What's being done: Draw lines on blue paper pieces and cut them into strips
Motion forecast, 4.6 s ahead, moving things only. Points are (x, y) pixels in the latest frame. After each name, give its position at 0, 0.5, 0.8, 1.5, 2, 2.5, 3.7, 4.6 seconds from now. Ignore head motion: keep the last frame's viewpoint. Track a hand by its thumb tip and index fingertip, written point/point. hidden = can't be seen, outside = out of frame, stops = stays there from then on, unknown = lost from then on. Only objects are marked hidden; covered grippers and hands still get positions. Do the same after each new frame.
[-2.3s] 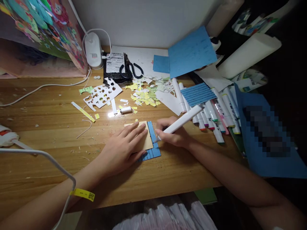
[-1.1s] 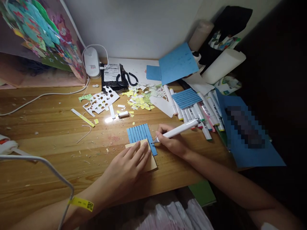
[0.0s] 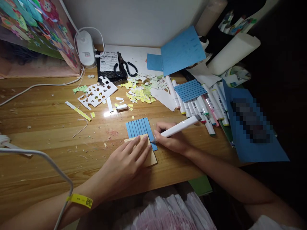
white marker: (178, 128) (178, 129) (177, 130) (178, 129) (187, 122) (177, 113) stops
pale wooden square: (141, 151) (141, 151) (141, 151) (141, 151) (137, 136) (138, 132) hidden (138, 131)
left hand: (147, 165)/(150, 147) (146, 164)/(150, 146) (147, 165)/(150, 146) (146, 165)/(151, 146) (145, 149)/(147, 133) (143, 145)/(148, 129) unknown
right hand: (153, 134)/(161, 139) (153, 138)/(161, 143) (153, 141)/(162, 144) (153, 139)/(162, 144) (161, 120)/(164, 128) (149, 111)/(154, 114) (148, 113)/(154, 117) (148, 114)/(155, 119)

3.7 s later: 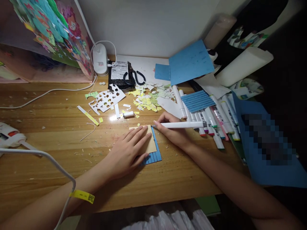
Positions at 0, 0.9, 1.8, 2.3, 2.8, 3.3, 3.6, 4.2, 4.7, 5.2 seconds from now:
pale wooden square: hidden (144, 139) (144, 140) (144, 140) (147, 156) stops
right hand: (154, 122)/(160, 126) (155, 123)/(161, 128) (155, 128)/(163, 134) (158, 126)/(166, 132) (160, 128)/(169, 134) (159, 131)/(168, 136) (158, 132)/(167, 137) (158, 133)/(166, 137) (158, 137)/(166, 140) (157, 139)/(167, 143)

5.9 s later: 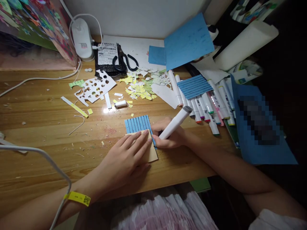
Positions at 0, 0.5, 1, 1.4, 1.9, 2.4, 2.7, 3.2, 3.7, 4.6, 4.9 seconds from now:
white marker: (174, 124) (173, 125) (176, 118) (184, 115) (168, 123) (163, 125) (173, 122) (167, 120) (163, 153) (182, 140) (222, 104)
white marker cap: (121, 104) (121, 104) (121, 104) (121, 104) (121, 104) (121, 104) (121, 104) (127, 118) (133, 143) (155, 113) hidden
pale wooden square: (141, 147) (142, 147) (142, 147) (141, 147) (128, 131) (100, 109) (94, 109) stops
lined blue paper piece: (139, 126) (139, 126) (139, 126) (139, 126) (139, 126) (139, 126) (139, 126) (139, 126) (139, 126) (139, 137) (142, 141)
left hand: (150, 162)/(152, 141) (150, 161)/(152, 141) (150, 162)/(153, 140) (147, 162)/(152, 141) (120, 141)/(136, 125) (90, 116)/(105, 101) (119, 124)/(126, 108) (124, 119)/(125, 116) (134, 146)/(137, 147) (127, 128)/(128, 116) (135, 138)/(132, 127)
right hand: (152, 139)/(161, 140) (152, 141)/(162, 141) (152, 129)/(161, 133) (154, 118)/(162, 124) (151, 113)/(147, 104) (149, 119)/(147, 108) (157, 112)/(152, 102) (155, 118)/(150, 114) (145, 158)/(141, 147) (166, 132)/(164, 131) (231, 102)/(211, 96)

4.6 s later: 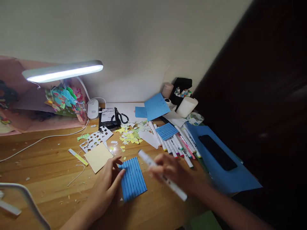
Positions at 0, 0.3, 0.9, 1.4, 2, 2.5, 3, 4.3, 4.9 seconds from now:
white marker: (163, 176) (187, 144) hidden hidden hidden hidden hidden hidden hidden
lined blue paper piece: (132, 179) (134, 185) (121, 178) (98, 167) (105, 151) (100, 150) (101, 154) (101, 155) (105, 157)
black scissors: (119, 117) (119, 117) (119, 117) (119, 116) (141, 157) (134, 181) (133, 181) (134, 180) (134, 179)
left hand: (123, 170)/(124, 160) (129, 180)/(126, 170) (122, 170)/(123, 167) (104, 153)/(108, 156) (115, 150)/(110, 146) (111, 150)/(105, 148) (113, 153)/(106, 148) (114, 153)/(107, 151) (116, 156)/(111, 150)
right hand: (151, 170)/(150, 170) (191, 142)/(179, 138) (136, 120)/(134, 121) (115, 111)/(113, 111) (140, 147)/(132, 161) (136, 177)/(125, 196) (135, 179)/(125, 196) (135, 181)/(129, 198) (135, 176)/(127, 196)

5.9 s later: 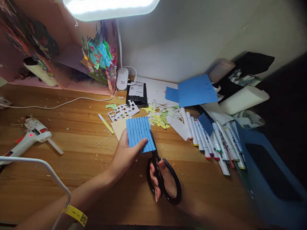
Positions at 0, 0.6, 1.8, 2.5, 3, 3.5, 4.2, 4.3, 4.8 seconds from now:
lined blue paper piece: (140, 134) (144, 138) (149, 144) (151, 145) (148, 141) (154, 134) (133, 121) (133, 123) (132, 123)
lined blue paper piece: (206, 124) (206, 124) (206, 124) (206, 124) (206, 124) (206, 124) (209, 125) (210, 124) (201, 119)
black scissors: (157, 159) (160, 159) (164, 164) (167, 164) (169, 151) (175, 146) (208, 120) stops
left hand: (148, 137)/(140, 130) (152, 140)/(143, 133) (158, 147)/(149, 137) (158, 149)/(149, 137) (154, 145)/(146, 136) (148, 139)/(152, 142) (129, 124)/(122, 114) (131, 126)/(121, 113) (139, 135)/(139, 125)
right hand: (160, 159)/(149, 172) (163, 156)/(150, 169) (167, 154)/(154, 179) (170, 154)/(159, 181) (161, 150)/(161, 158) (164, 146)/(164, 152) (199, 123)/(204, 122) (203, 123)/(209, 122) (207, 123)/(209, 123)

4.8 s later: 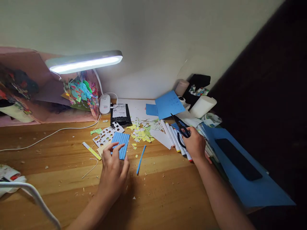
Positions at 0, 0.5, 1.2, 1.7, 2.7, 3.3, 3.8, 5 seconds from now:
lined blue paper piece: (178, 128) (136, 163) (117, 148) (121, 150) (124, 153) (127, 155) (130, 156) (136, 159)
black scissors: (181, 128) (155, 186) (145, 182) (146, 180) (147, 178) (148, 177) (149, 176) (153, 179)
left hand: (126, 156)/(125, 146) (146, 168)/(143, 164) (128, 151)/(124, 152) (132, 154)/(126, 154) (134, 157)/(129, 156) (138, 160)/(132, 160) (140, 163)/(134, 163) (144, 166)/(138, 168)
right hand: (183, 131)/(185, 131) (153, 177)/(152, 182) (158, 178)/(139, 200) (157, 176)/(141, 197) (155, 177)/(142, 196) (152, 176)/(141, 195) (153, 174)/(142, 194) (153, 171)/(140, 191)

